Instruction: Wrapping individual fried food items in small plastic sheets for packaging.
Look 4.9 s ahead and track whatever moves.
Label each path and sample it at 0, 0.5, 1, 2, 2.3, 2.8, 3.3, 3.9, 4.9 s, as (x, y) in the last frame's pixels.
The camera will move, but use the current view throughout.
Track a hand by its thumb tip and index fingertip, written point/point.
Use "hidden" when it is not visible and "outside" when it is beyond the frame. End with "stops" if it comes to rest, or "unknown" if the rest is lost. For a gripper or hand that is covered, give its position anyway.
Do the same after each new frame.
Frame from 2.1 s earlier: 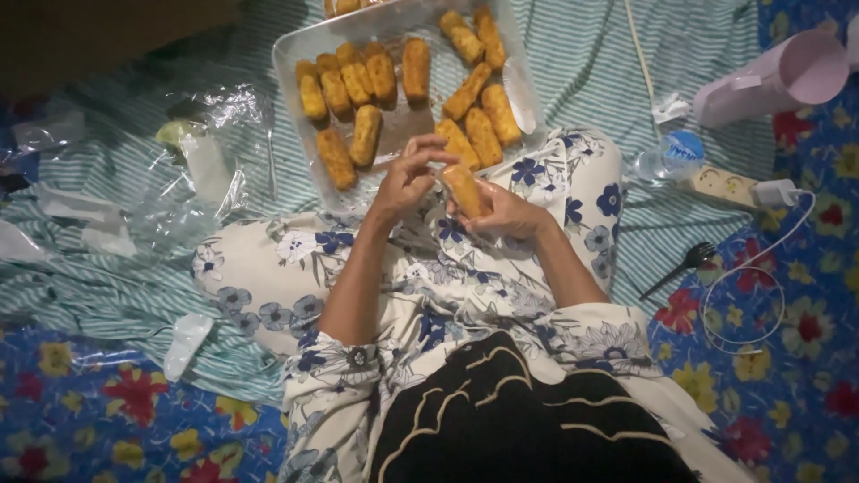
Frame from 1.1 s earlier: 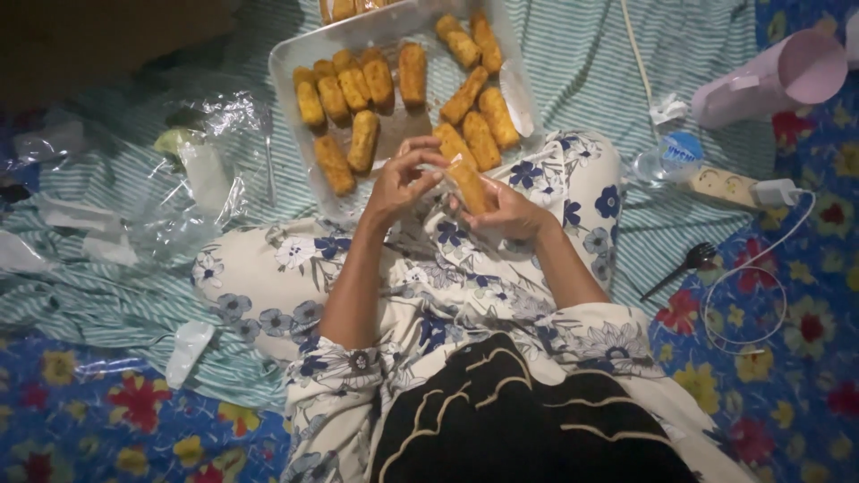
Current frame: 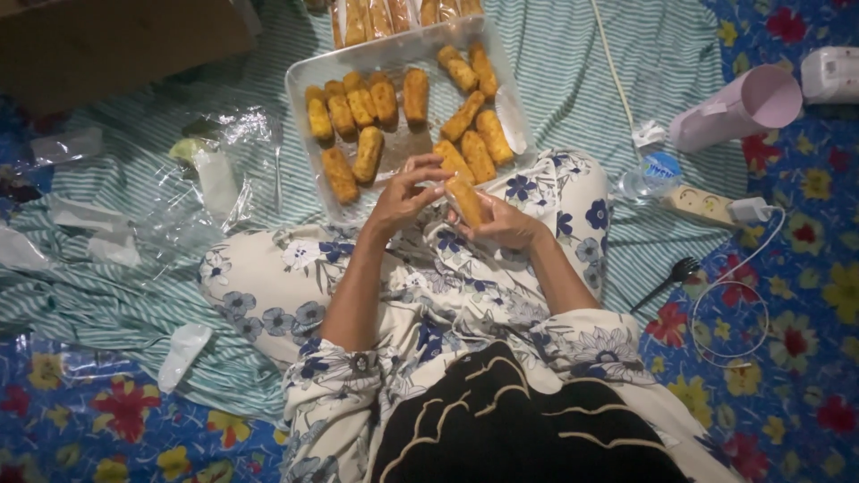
left hand: (444, 191)/(450, 175) (438, 176)/(439, 171) (442, 175)/(452, 168) (435, 173)/(437, 167) (443, 184)/(445, 175) (438, 178)/(443, 172) (443, 181)/(453, 168) (438, 171)/(441, 166) (432, 191)/(454, 173)

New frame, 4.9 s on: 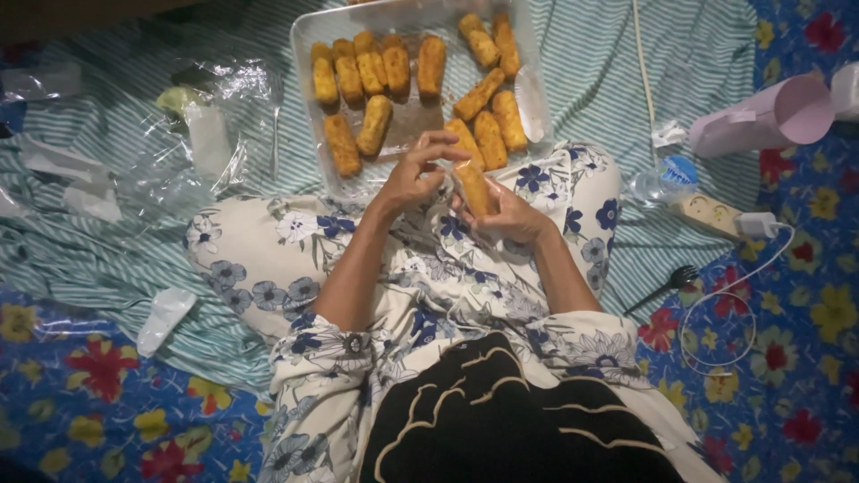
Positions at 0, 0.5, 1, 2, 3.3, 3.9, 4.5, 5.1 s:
fried roll in clear plastic wrapper: (474, 189) (476, 177) (476, 174) (490, 161) (494, 158) (491, 166) (481, 175) (480, 179)
left hand: (439, 176)/(465, 159) (443, 150)/(447, 141) (461, 162)/(477, 142) (472, 169)/(493, 172) (468, 157)/(497, 151) (455, 145)/(449, 142) (444, 145)/(448, 143) (462, 166)/(475, 150)
right hand: (471, 232)/(457, 179) (470, 223)/(461, 167) (477, 207)/(471, 152) (502, 173)/(497, 138) (486, 194)/(481, 144) (492, 204)/(477, 152) (487, 215)/(466, 162) (481, 213)/(462, 156)

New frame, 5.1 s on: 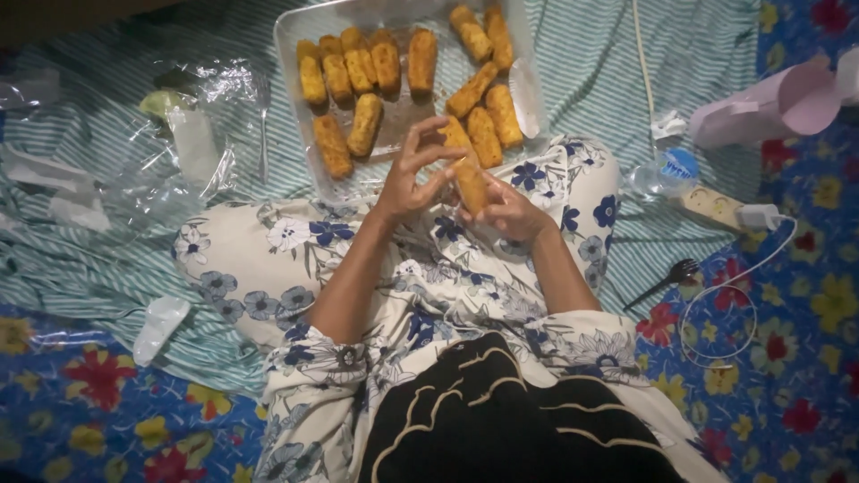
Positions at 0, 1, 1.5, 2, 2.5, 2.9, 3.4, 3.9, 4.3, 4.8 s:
fried roll in clear plastic wrapper: (470, 184) (474, 177) (472, 179) (469, 184) (472, 180) (472, 177) (477, 171) (486, 131) (452, 121) (435, 102)
left hand: (451, 170)/(464, 154) (447, 160)/(452, 150) (437, 152)/(438, 148) (444, 165)/(447, 160) (430, 148)/(432, 145) (445, 160)/(454, 151) (431, 139)/(434, 137) (464, 175)/(457, 155) (447, 158)/(442, 132) (435, 142)/(422, 119)
right hand: (472, 219)/(451, 160) (482, 215)/(458, 164) (481, 220)/(455, 173) (477, 227)/(452, 176) (480, 222)/(458, 172) (479, 221)/(455, 167) (482, 209)/(462, 161) (466, 174)/(478, 133) (434, 147)/(443, 109) (429, 124)/(435, 91)

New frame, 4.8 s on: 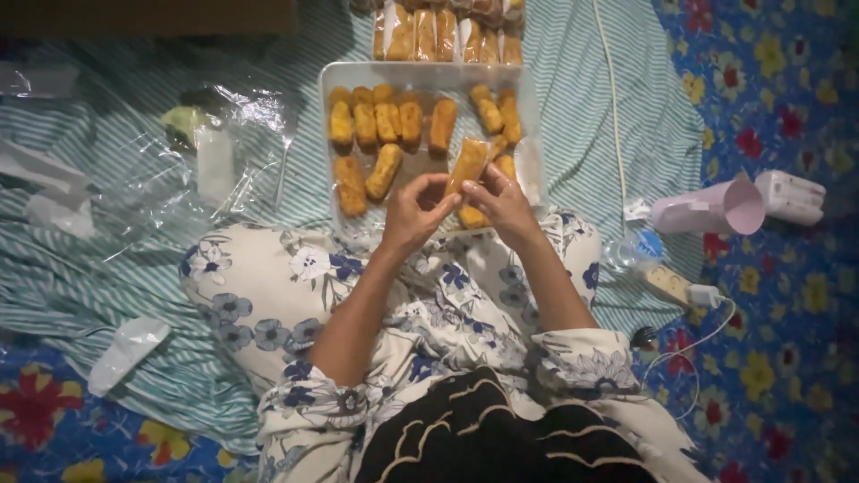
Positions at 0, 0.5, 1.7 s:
fried roll in clear plastic wrapper: (467, 166) (477, 121) (414, 30)
left hand: (463, 201)/(453, 179) (441, 173)/(436, 159) (452, 179)/(452, 171)
right hand: (459, 185)/(465, 157) (471, 127)/(477, 117) (422, 38)/(418, 28)

